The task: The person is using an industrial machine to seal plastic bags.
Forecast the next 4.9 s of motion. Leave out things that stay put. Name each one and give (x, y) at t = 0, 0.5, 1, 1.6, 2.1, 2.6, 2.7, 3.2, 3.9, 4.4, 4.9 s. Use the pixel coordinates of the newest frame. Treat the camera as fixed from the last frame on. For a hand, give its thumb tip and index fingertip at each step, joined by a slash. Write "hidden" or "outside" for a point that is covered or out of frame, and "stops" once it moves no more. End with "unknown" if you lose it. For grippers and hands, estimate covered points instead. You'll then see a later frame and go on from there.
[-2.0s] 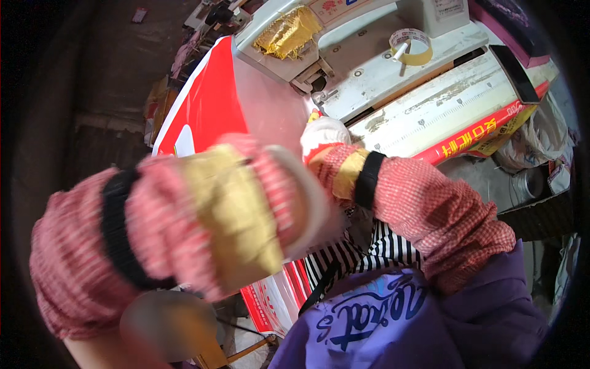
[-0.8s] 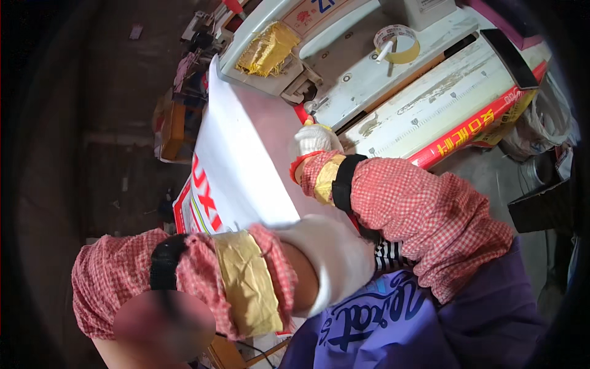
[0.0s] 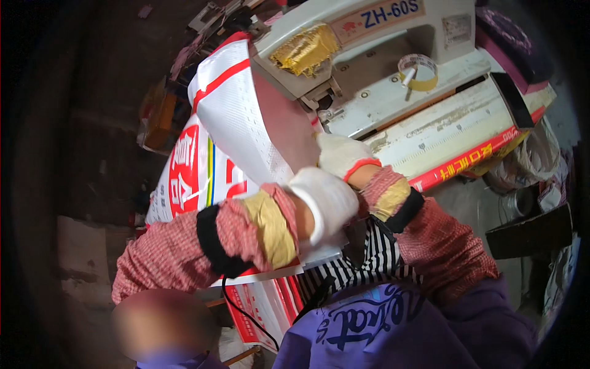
red and white LUXI plastic bag with liner: (230, 148) (185, 142) (169, 240) (196, 258) (209, 331) (260, 315) (268, 315) (257, 315) (253, 330) stops
red and white LUXI plastic bag with liner: hidden (172, 272) (172, 272) (172, 272) (172, 272) (172, 272) (172, 272) (172, 272) (223, 207) (217, 197) (223, 207)
left hand: (332, 215)/(329, 212) (234, 180)/(239, 177) (178, 276)/(187, 261) (240, 313)/(246, 307) outside (334, 349)/(338, 348) (338, 356)/(341, 354) (309, 352)/(309, 360) (313, 201)/(299, 190) (231, 202)/(240, 195) (262, 298)/(262, 298)
right hand: (322, 152)/(324, 146) (293, 147)/(290, 121) (227, 301)/(247, 302) (303, 105)/(291, 124) (235, 265)/(229, 255) (274, 244)/(279, 240) (288, 258)/(291, 248) (274, 260)/(279, 252) (336, 143)/(332, 140) (285, 222)/(277, 213) (271, 132)/(261, 136)

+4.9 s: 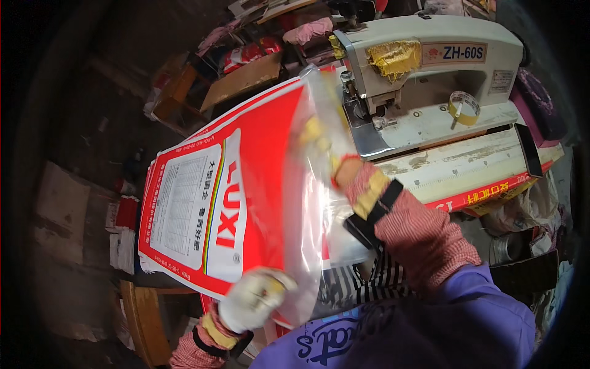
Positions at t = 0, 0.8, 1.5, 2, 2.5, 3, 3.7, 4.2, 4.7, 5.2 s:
red and white LUXI plastic bag with liner: (235, 194) (246, 253) (225, 188) (261, 194) (245, 197) (315, 228) (323, 231) (283, 179) (289, 130) (256, 149)
left hand: (282, 296)/(281, 296) (306, 153)/(302, 148) (218, 8)/(211, 12) (236, 12)/(227, 17) (230, 2)/(223, 18) (326, 110)/(328, 109) (343, 123)/(346, 121) (307, 59)/(306, 53) (373, 223)/(357, 211) (316, 276)/(315, 268)
right hand: (316, 126)/(305, 127) (260, 221)/(263, 209) (299, 297)/(299, 293) (370, 186)/(374, 152) (334, 212)/(336, 204) (421, 254)/(414, 246) (418, 272)/(413, 255) (361, 159)/(362, 153) (368, 158)/(366, 153) (349, 164)/(351, 166)

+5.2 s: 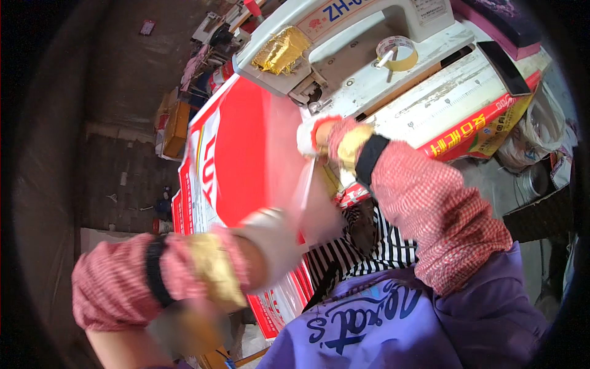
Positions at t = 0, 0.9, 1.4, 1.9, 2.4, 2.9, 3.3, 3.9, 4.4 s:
red and white LUXI plastic bag with liner: (240, 161) (240, 196) (248, 175) (252, 143) (247, 160) (222, 124) (202, 157) (170, 199) (197, 221)
left hand: (270, 259)/(272, 253) (263, 291)/(265, 282) (317, 279)/(325, 251) (332, 228)/(338, 219) (326, 227)/(324, 219) (282, 117)/(283, 113) (210, 215)/(209, 214) (154, 245)/(149, 244) (197, 280)/(208, 270)
right hand: (313, 151)/(317, 151) (307, 145)/(312, 143) (302, 133)/(307, 135) (300, 127)/(308, 132) (319, 139)/(325, 143) (301, 136)/(299, 138) (288, 159)/(282, 137) (247, 193)/(242, 179) (230, 281)/(249, 277)

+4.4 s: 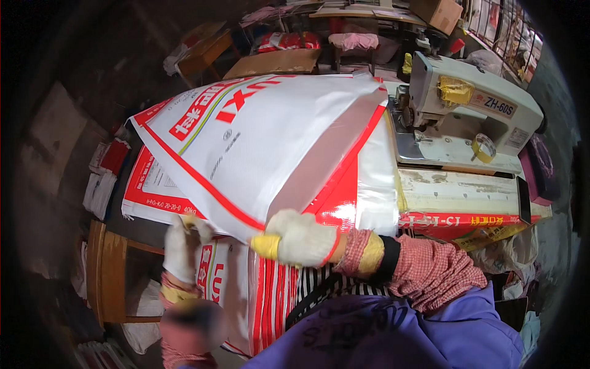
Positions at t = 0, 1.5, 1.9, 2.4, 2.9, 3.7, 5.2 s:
red and white LUXI plastic bag with liner: (258, 143) (221, 253) (192, 285) (218, 292) (216, 290) (300, 304) (300, 304)
red and white LUXI plastic bag with liner: (318, 198) (318, 198) (318, 198) (318, 198) (318, 198) (270, 152) (308, 140)
left hand: (179, 215)/(195, 211) (206, 317)/(212, 305) (231, 352)/(238, 350) (265, 359)/(267, 356) (248, 351)/(254, 351) (374, 203)/(364, 182) (361, 224)/(355, 213)
right hand: (254, 245)/(274, 249) (366, 167)/(359, 154) (254, 208)/(258, 216) (276, 228)/(280, 231) (264, 259)/(263, 257) (412, 169)/(406, 169) (355, 132)/(344, 127)

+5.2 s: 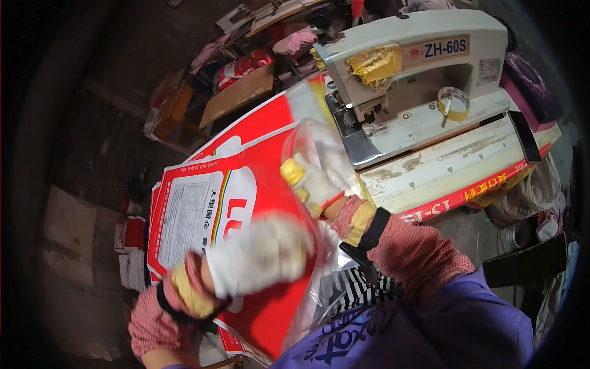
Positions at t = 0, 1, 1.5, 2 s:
red and white LUXI plastic bag with liner: (235, 208) (258, 188) (279, 195) (276, 194)
left hand: (306, 269)/(303, 257) (229, 31)/(226, 34) (227, 36)/(222, 36) (235, 25)/(223, 29)
right hand: (306, 153)/(294, 154) (312, 285)/(293, 272) (379, 182)/(386, 152) (344, 209)/(350, 205)

